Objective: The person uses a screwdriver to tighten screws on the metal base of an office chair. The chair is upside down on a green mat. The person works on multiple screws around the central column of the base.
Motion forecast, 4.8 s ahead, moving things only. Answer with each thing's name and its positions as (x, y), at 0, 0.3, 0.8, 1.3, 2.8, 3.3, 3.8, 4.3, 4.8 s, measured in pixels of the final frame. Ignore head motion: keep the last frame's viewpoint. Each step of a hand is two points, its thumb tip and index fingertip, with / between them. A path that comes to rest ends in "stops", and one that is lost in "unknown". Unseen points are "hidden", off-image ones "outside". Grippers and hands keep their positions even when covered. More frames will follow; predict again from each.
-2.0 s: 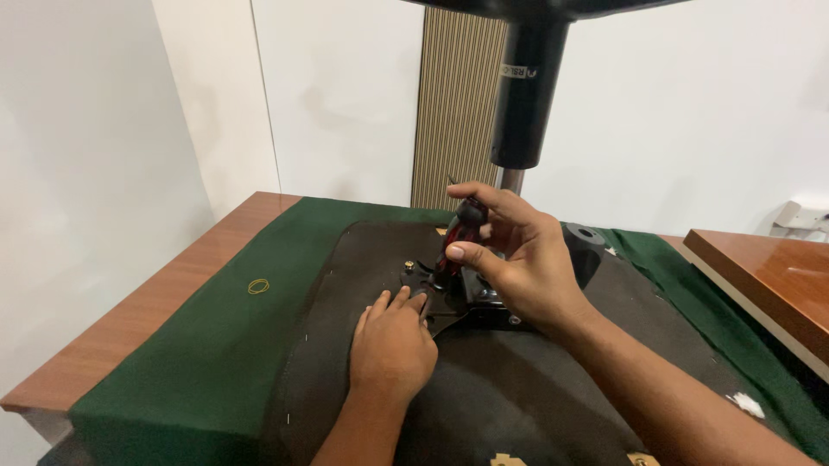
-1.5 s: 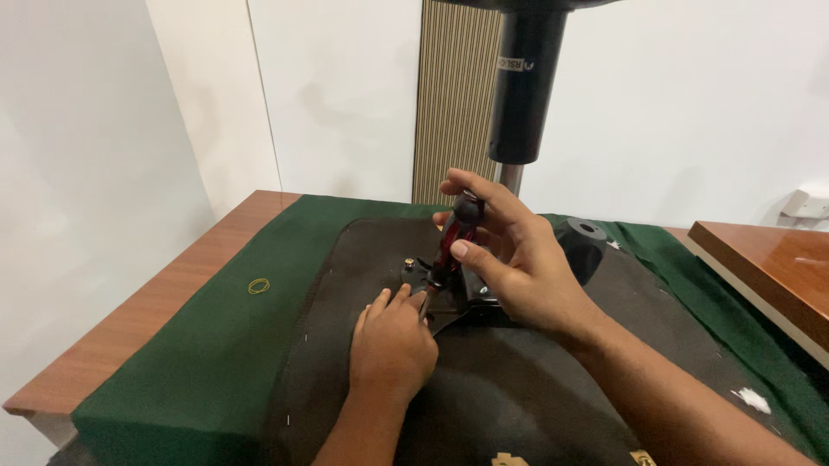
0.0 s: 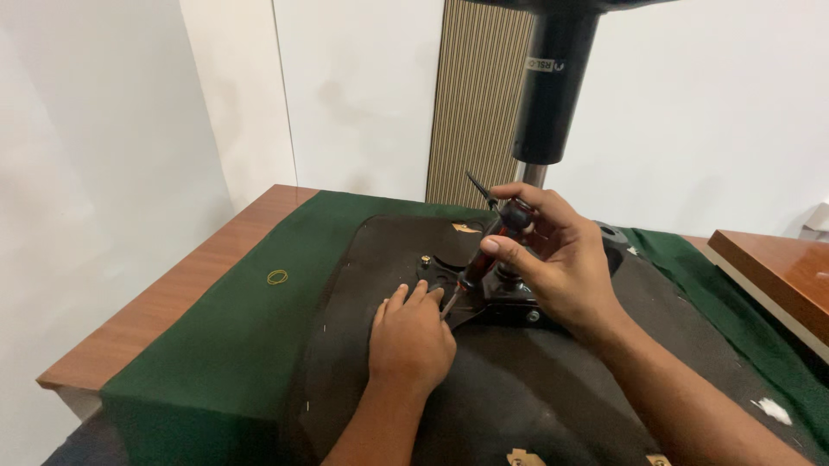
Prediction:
right hand: (488, 247)/(493, 197) (502, 238)/(497, 182) (490, 242)/(496, 196) (499, 239)/(493, 181) (486, 241)/(491, 200) (505, 238)/(490, 187) (497, 233)/(494, 196) stops

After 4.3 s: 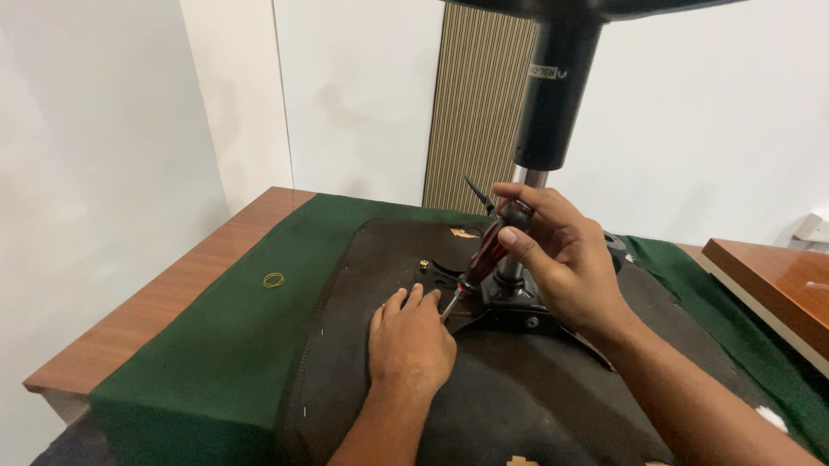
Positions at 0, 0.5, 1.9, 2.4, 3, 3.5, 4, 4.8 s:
right hand: (502, 235)/(496, 191) (504, 240)/(496, 198) (512, 241)/(508, 178) (507, 241)/(499, 197) (522, 226)/(502, 186) (516, 229)/(517, 206) (526, 223)/(510, 193) (528, 219)/(513, 196)

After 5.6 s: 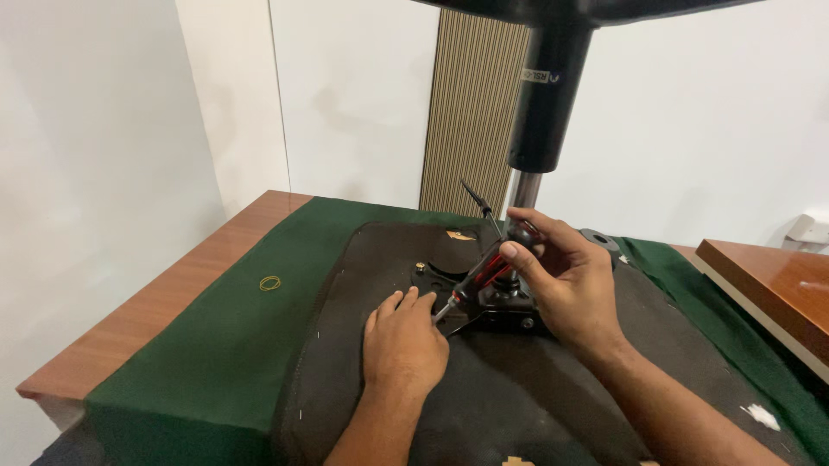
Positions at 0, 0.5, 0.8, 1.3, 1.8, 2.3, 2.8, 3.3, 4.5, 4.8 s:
red and black screwdriver: (487, 271) (489, 257) (495, 254) (489, 254) (475, 260) stops
left hand: (430, 326)/(425, 297) (443, 320)/(433, 295) (440, 332)/(436, 328) (415, 329)/(437, 324) (426, 323)/(434, 327) (440, 329)/(431, 305) (435, 329)/(428, 298) stops
right hand: (503, 251)/(507, 212) (508, 240)/(512, 195) (517, 233)/(525, 195) (513, 232)/(513, 196) (494, 239)/(494, 201) (481, 242)/(476, 200) (468, 240)/(473, 205) (483, 235)/(475, 193) (481, 244)/(478, 201) (481, 242)/(481, 208)

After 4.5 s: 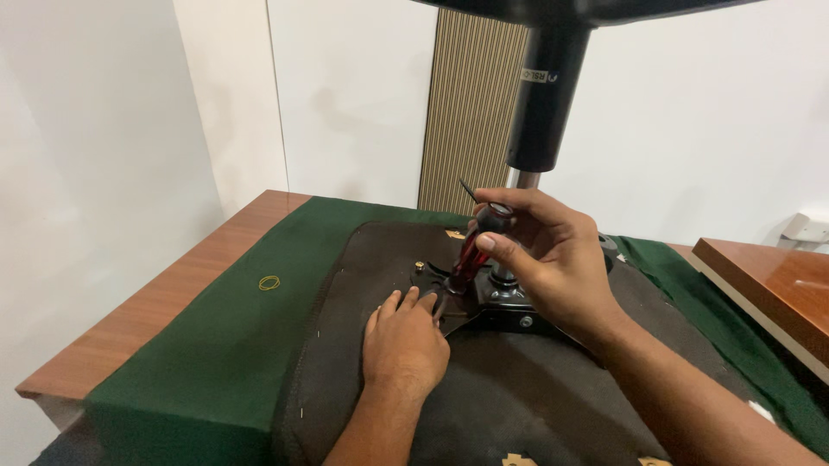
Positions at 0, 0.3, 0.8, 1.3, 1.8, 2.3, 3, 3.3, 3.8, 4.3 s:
right hand: (482, 242)/(479, 199) (482, 240)/(482, 206) (486, 235)/(479, 199) (498, 244)/(481, 198) (477, 246)/(477, 209) (492, 239)/(474, 186) (477, 237)/(477, 200) (498, 229)/(477, 186) (482, 235)/(479, 214) (496, 230)/(476, 189)

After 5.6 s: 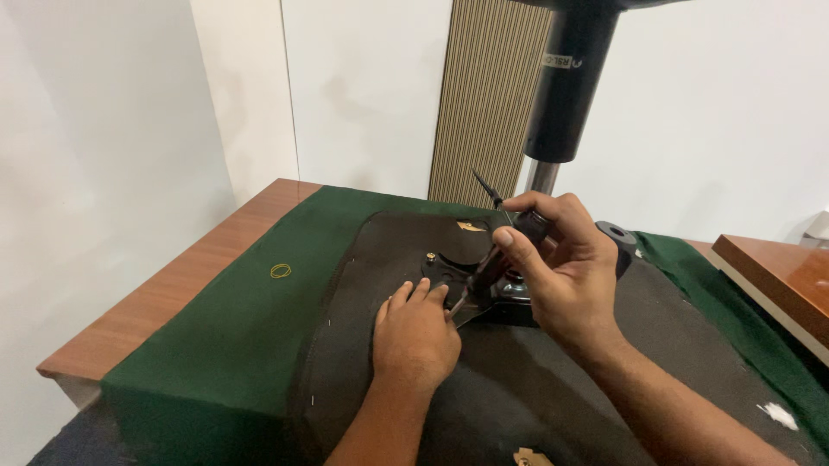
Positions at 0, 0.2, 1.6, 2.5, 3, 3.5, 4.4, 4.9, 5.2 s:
red and black screwdriver: (494, 263) (486, 252) (477, 248) (463, 247) (486, 196) (451, 193) (435, 186) (441, 187) (443, 188)
left hand: (447, 315)/(439, 287) (448, 317)/(438, 287) (450, 323)/(443, 291) (453, 342)/(425, 306) (456, 314)/(406, 283) (426, 256)/(408, 236) (422, 247)/(428, 241) (418, 255)/(418, 243) (422, 255)/(425, 243)
right hand: (504, 237)/(505, 208) (504, 236)/(495, 184) (465, 250)/(475, 188) (465, 241)/(462, 191) (495, 179)/(510, 140) (456, 193)/(463, 146) (440, 175)/(445, 126) (445, 177)/(450, 128) (447, 180)/(447, 132)

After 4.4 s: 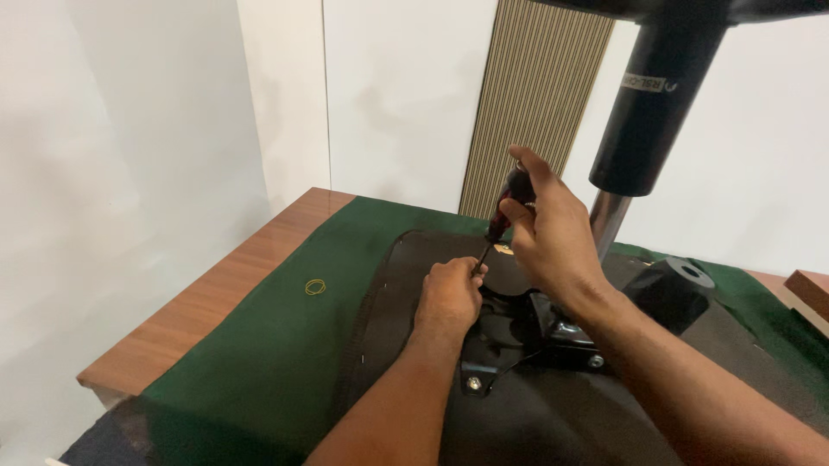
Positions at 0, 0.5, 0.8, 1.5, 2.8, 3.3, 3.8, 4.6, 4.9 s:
left hand: (476, 276)/(482, 269) (472, 285)/(471, 270) (476, 285)/(479, 271) (470, 284)/(478, 274) (482, 282)/(481, 277) (495, 264)/(487, 259) (491, 257)/(492, 244) (505, 244)/(489, 232) (498, 243)/(495, 225)
right hand: (510, 207)/(518, 153) (516, 208)/(524, 156) (518, 212)/(520, 159) (503, 193)/(506, 149) (502, 184)/(513, 155) (510, 182)/(518, 151) (520, 187)/(519, 144) (490, 203)/(496, 175) (508, 192)/(511, 151)

